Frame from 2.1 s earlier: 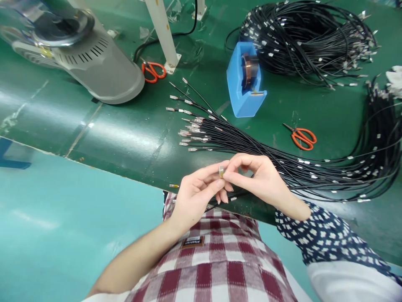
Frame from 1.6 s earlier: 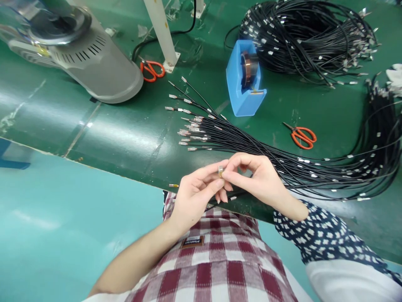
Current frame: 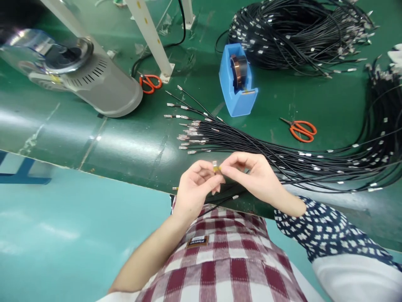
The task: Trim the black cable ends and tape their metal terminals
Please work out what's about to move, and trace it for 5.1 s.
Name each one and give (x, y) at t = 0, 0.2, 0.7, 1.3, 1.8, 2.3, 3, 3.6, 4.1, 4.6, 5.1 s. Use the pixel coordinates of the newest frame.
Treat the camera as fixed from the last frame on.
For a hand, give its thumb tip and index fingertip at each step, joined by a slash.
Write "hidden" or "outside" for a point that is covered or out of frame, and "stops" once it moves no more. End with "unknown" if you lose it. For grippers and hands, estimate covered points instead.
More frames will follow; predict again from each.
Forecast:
left hand: (224, 175)/(215, 171) (224, 174)/(215, 176) (226, 173)/(223, 178) (220, 171)/(215, 170) (221, 167)/(219, 167) (218, 171)/(218, 170) (210, 167)/(214, 170) (211, 161)/(208, 166) (206, 165)/(217, 163) (213, 165)/(214, 173) (206, 166)/(211, 161)
right hand: (221, 167)/(222, 174) (219, 166)/(221, 172) (218, 168)/(221, 171) (216, 180)/(217, 177) (224, 177)/(223, 186) (213, 181)/(221, 191) (213, 174)/(220, 180) (211, 170)/(215, 176) (211, 176)/(218, 188) (215, 176)/(223, 191) (213, 176)/(213, 177)

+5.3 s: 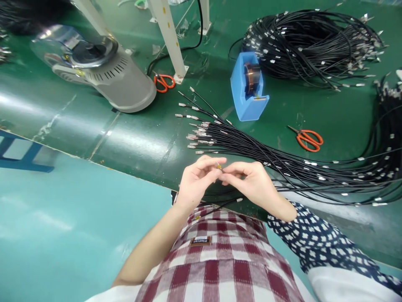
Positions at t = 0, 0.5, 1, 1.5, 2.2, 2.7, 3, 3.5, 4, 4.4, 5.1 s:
orange-handled scissors: (306, 138) (306, 138) (306, 138) (306, 138) (306, 138) (306, 142) (317, 131) (349, 226) (320, 216) (317, 217) (311, 217)
black cable with metal terminal: (220, 169) (219, 175) (230, 190) (230, 190) (230, 190) (230, 190) (230, 190) hidden hidden hidden hidden
black cable with metal terminal: hidden hidden (212, 152) (213, 152) (219, 160) (228, 155) (231, 160) (273, 197) (279, 200) stops
small piece of amber tape: (219, 167) (213, 183) (208, 198) (208, 198) (208, 198) (208, 198) (208, 198) hidden hidden hidden hidden
left hand: (222, 169)/(224, 162) (221, 167)/(216, 172) (200, 168)/(200, 162) (213, 191)/(214, 192) (218, 154)/(217, 155) (223, 153)/(221, 153) (236, 161)/(244, 162) (274, 197)/(277, 201) (268, 200)/(286, 198) (270, 197)/(277, 201) (268, 198)/(278, 202)
right hand: (220, 176)/(220, 180) (219, 178)/(219, 180) (221, 164)/(222, 162) (223, 155)/(225, 154) (225, 162)/(222, 161) (314, 145)/(305, 137) (315, 136)/(305, 132) (335, 241)/(306, 217) (311, 214)/(328, 223) (310, 214)/(330, 225) (306, 206)/(331, 225)

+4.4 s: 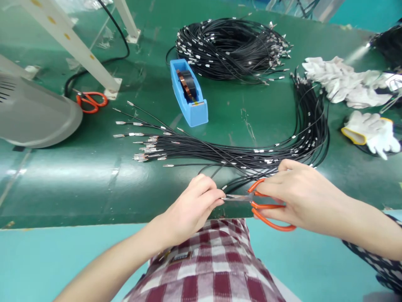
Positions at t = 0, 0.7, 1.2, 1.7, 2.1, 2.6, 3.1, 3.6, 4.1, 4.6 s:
orange-handled scissors: (260, 202) (256, 204) (257, 204) (255, 205) (256, 207) (255, 207) (257, 209) stops
black cable with metal terminal: (223, 199) (223, 201) (223, 200) (222, 203) (222, 204) (221, 205) stops
left hand: (218, 198)/(226, 199) (218, 200)/(227, 200) (218, 198)/(225, 200) (218, 200)/(226, 203) (217, 202)/(225, 205) (217, 202)/(224, 206) (219, 206)/(225, 207) stops
right hand: (254, 201)/(271, 205) (251, 195)/(272, 204) (256, 198)/(273, 204) (255, 195)/(273, 204) (255, 201)/(274, 209) (258, 198)/(275, 207) (257, 197)/(275, 209) (256, 212)/(272, 215) (257, 203)/(276, 209) (260, 200)/(276, 210)

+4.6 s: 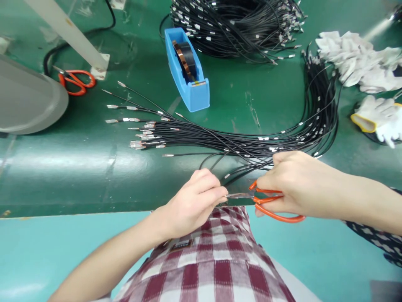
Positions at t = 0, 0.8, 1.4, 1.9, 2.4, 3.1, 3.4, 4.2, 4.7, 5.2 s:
orange-handled scissors: (264, 200) (260, 166) (257, 162) (257, 177) (258, 182) (263, 166) (265, 156) (261, 164) (263, 171) (263, 174)
black cable with metal terminal: (226, 196) (215, 170) (211, 162) (222, 179) (223, 184) (210, 171) (226, 169) (229, 166) (229, 171) (230, 174)
left hand: (222, 194)/(230, 198) (210, 178)/(220, 170) (207, 165)/(213, 167) (220, 180)/(223, 181) (220, 185)/(225, 184) (206, 168)/(215, 161) (221, 166)/(228, 169) (222, 167)/(230, 168) (226, 171)/(230, 177) (227, 175)/(231, 180)
right hand: (267, 189)/(284, 199) (248, 171)/(269, 172) (244, 169)/(262, 167) (250, 180)/(269, 182) (254, 182)/(277, 187) unknown

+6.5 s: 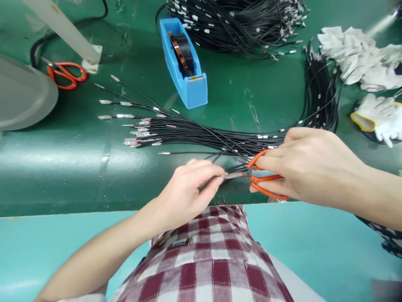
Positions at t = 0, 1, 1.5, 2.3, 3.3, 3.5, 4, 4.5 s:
orange-handled scissors: (258, 174) (258, 176) (258, 179) (259, 181) (260, 116) (260, 107) (250, 108) (241, 103)
black cable with metal terminal: (224, 176) (225, 178) (225, 179) (225, 181) (155, 149) (151, 150) (150, 154) (151, 159)
left hand: (220, 177)/(226, 181) (220, 180)/(227, 181) (220, 181)/(227, 183) (221, 183)/(227, 184) (158, 150)/(167, 143) (155, 150)/(164, 149) (152, 152)/(165, 147) (144, 152)/(161, 157)

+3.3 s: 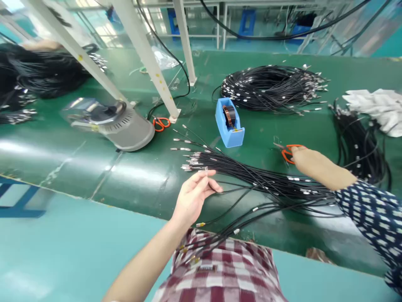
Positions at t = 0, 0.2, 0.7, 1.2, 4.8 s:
orange-handled scissors: (288, 161) (288, 154) (279, 154) (284, 155) (284, 155)
black cable with metal terminal: (208, 176) (204, 177) (202, 179) (202, 183) (208, 179)
left hand: (211, 177)/(215, 173) (208, 177)/(212, 177) (204, 178)/(210, 175) (201, 177)/(206, 182) (201, 176)/(213, 182)

